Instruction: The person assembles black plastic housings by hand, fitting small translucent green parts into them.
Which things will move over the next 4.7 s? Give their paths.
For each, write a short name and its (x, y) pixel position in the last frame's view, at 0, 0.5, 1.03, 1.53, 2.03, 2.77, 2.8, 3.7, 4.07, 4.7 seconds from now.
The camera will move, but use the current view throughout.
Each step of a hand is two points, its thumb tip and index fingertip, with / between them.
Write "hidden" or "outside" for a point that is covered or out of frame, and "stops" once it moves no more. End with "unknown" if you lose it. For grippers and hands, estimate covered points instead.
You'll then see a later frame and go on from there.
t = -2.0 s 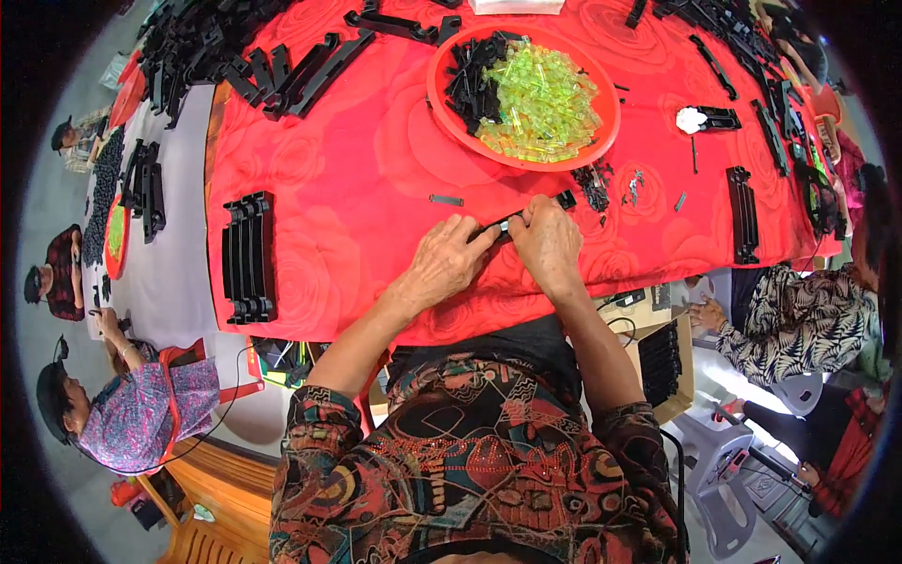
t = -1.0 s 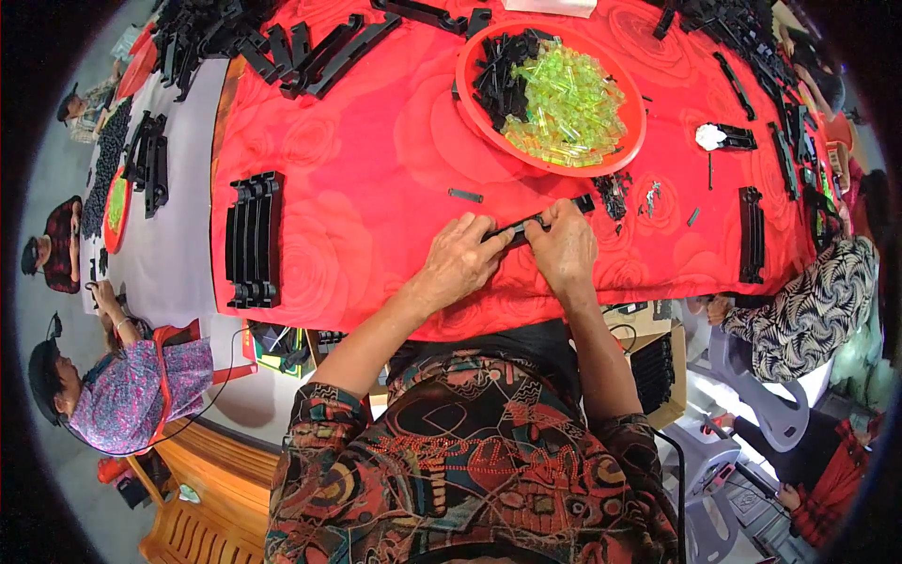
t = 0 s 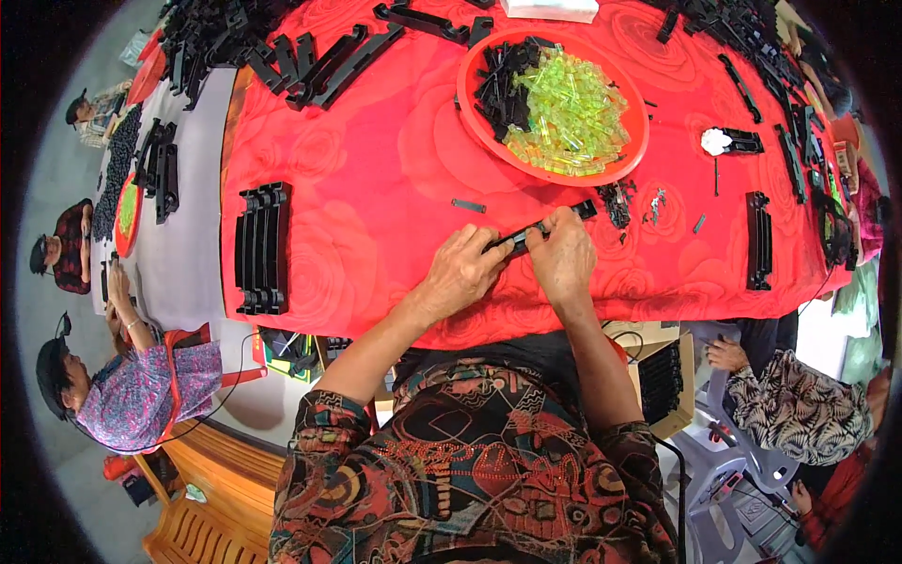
thin metal pick tool: hidden hidden hidden hidden hidden hidden hidden (570, 228) (621, 199) (536, 239)
right hand: (538, 230)/(552, 227) (536, 226)/(551, 222) (534, 225)/(551, 216) (537, 222)/(550, 216) (534, 225)/(549, 224) (552, 233)/(562, 242) (552, 235)/(562, 243) (561, 231)/(569, 239) (624, 207)/(626, 214) (582, 196)/(551, 199)

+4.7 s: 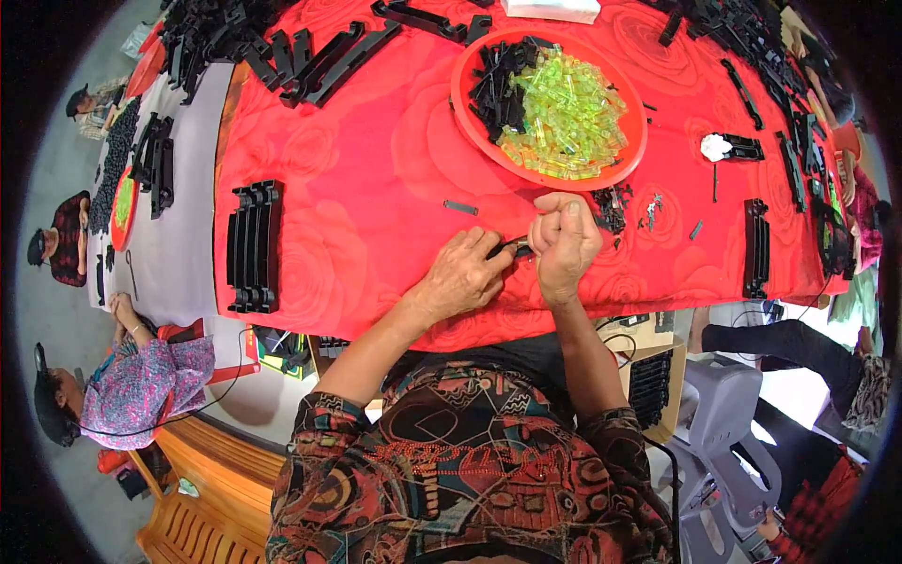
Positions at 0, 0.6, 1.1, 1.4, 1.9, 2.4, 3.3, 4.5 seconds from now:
small black plastic cover strip: hidden hidden hidden hidden (592, 217) (604, 219) (522, 294) (518, 294)
left hand: (497, 275)/(510, 251) (498, 278)/(512, 252) (501, 274)/(507, 259) (499, 275)/(509, 256) (485, 274)/(504, 255) (501, 270)/(510, 249) (504, 299)/(500, 301) (502, 292)/(501, 303)
right hand: (576, 201)/(544, 203) (548, 207)/(524, 213) (528, 206)/(512, 213) (540, 214)/(527, 217) (604, 230)/(608, 218) (607, 227)/(612, 224) (537, 289)/(541, 288) (537, 293)/(540, 298)

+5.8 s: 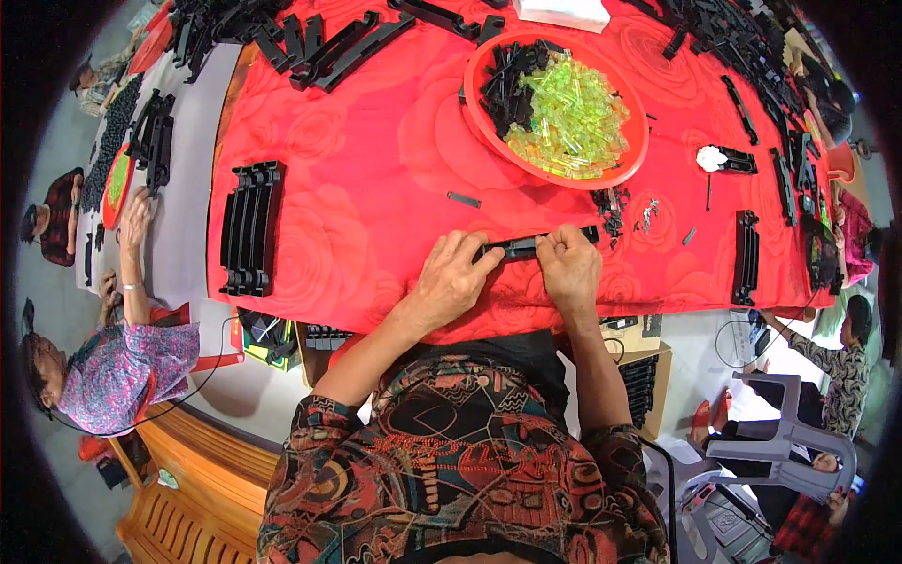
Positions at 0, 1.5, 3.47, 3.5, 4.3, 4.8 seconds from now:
long black plastic housing: (527, 247) (534, 244) (516, 266) (509, 272) (277, 216) (283, 231)
thin metal pick tool: hidden (592, 269) (591, 244) (592, 244) (562, 256) (562, 256)
left hand: (482, 267)/(498, 249) (502, 263)/(516, 246) (495, 287)/(496, 275) (487, 294)/(488, 281) (290, 245)/(278, 235) (263, 242)/(232, 230)
right hand: (540, 239)/(553, 247) (619, 220)/(598, 227) (647, 212)/(634, 207) (654, 214)/(640, 209) (606, 210)/(596, 211) (604, 210)/(595, 209)

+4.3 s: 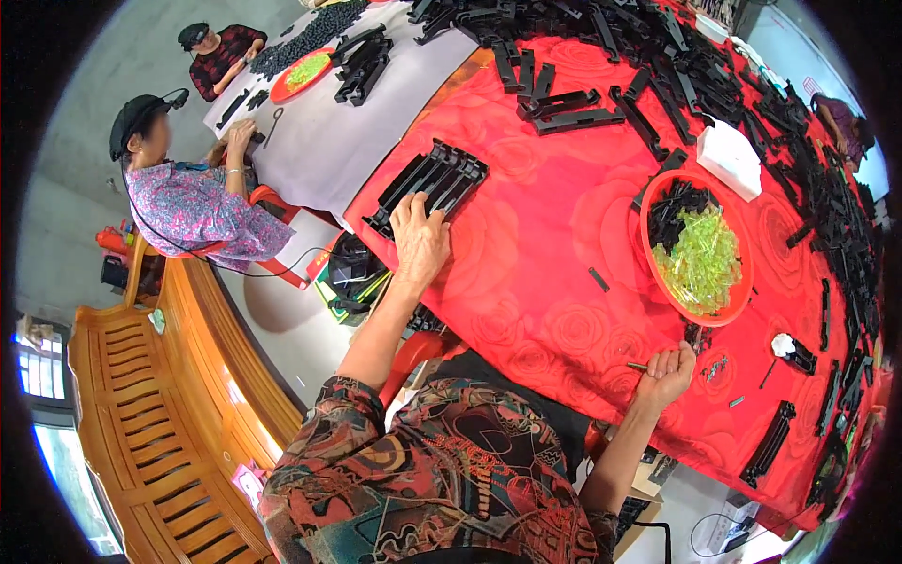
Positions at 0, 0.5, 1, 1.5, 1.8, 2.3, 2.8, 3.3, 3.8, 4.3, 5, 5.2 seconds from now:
long black plastic housing: (451, 199) (447, 213) (452, 209) (409, 225) hidden hidden hidden hidden hidden hidden hidden hidden
stack of black plastic housings: (421, 186) (427, 192) (432, 195) (384, 218) (359, 316) (388, 368) (414, 372) (411, 362) (432, 376) (430, 363) stops
thin metal pick tool: (638, 367) (638, 367) (639, 369) (645, 365) (654, 366) (676, 366) (676, 373) (667, 377) (653, 377) (664, 383) stops
left hand: (445, 227)/(442, 212) (426, 209)/(405, 182) (433, 224)/(408, 201) (387, 249)/(360, 225) (357, 336)/(348, 335) (385, 363)/(388, 371) (421, 358)/(413, 366) (418, 349)/(414, 355) (427, 360)/(425, 368) (424, 336)/(436, 347) (433, 341)/(440, 348) (426, 339)/(426, 347)
right hand: (689, 347)/(682, 345) (688, 347)/(682, 342) (687, 348)/(681, 343) (690, 341)/(683, 336) (698, 341)/(690, 338) (710, 338)/(706, 338) (708, 341)/(702, 341) (699, 339)/(694, 337) (681, 330)/(675, 328) (695, 341)/(688, 337) (687, 339)/(684, 335) (687, 339)/(684, 336)

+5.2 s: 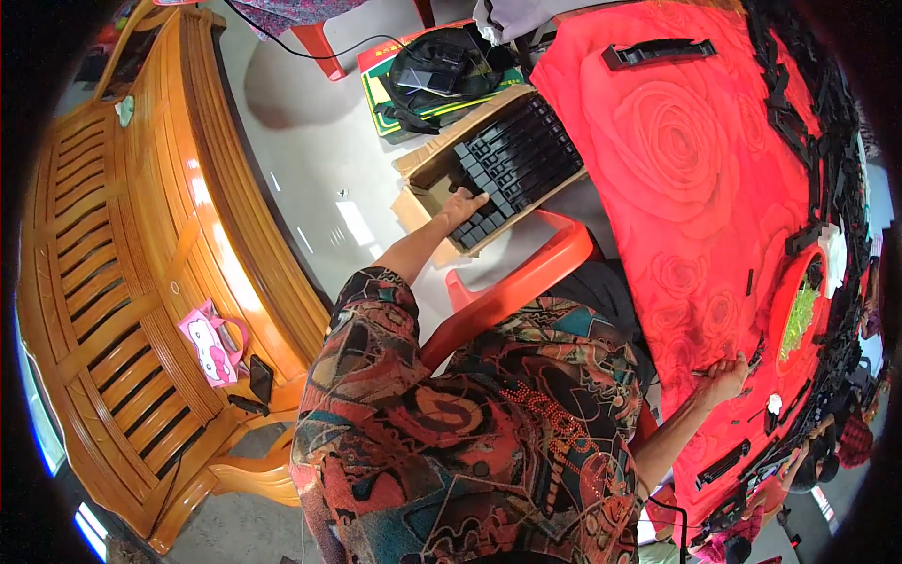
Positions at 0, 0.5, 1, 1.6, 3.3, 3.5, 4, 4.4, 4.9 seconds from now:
left hand: (481, 194)/(470, 201) (463, 191)/(463, 194) (456, 201)/(457, 204) (486, 200)/(484, 205) (488, 217)/(473, 215) (484, 221)/(471, 217) (477, 203)/(468, 190) (474, 205)/(460, 195) (452, 170)/(446, 170)

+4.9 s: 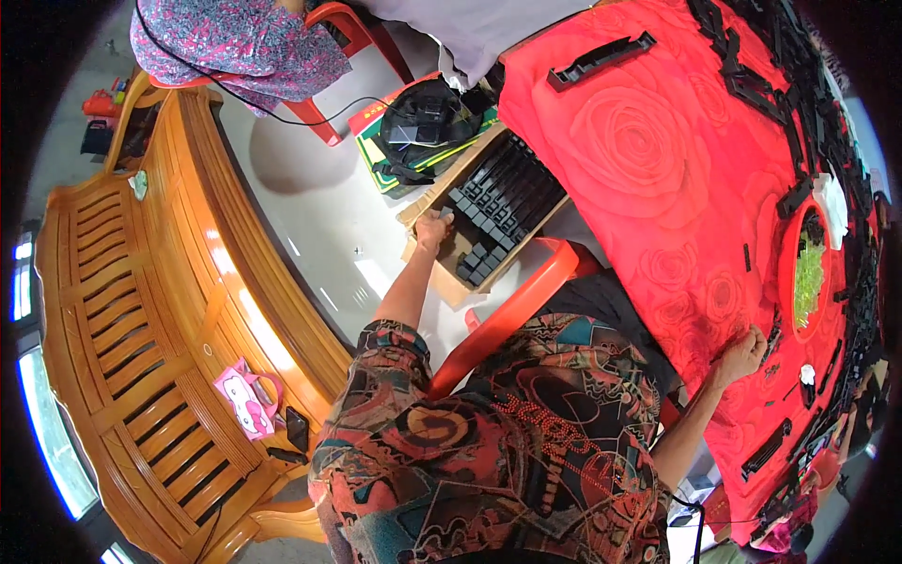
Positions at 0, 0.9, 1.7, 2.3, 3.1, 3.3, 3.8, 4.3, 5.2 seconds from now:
left hand: (451, 216)/(446, 217) (447, 207)/(446, 211) (460, 217)/(454, 229) (464, 267)/(481, 244) (470, 261)/(483, 238) (469, 264)/(479, 241) (464, 251)/(452, 230) (464, 231)/(448, 210) (469, 223)/(460, 223)

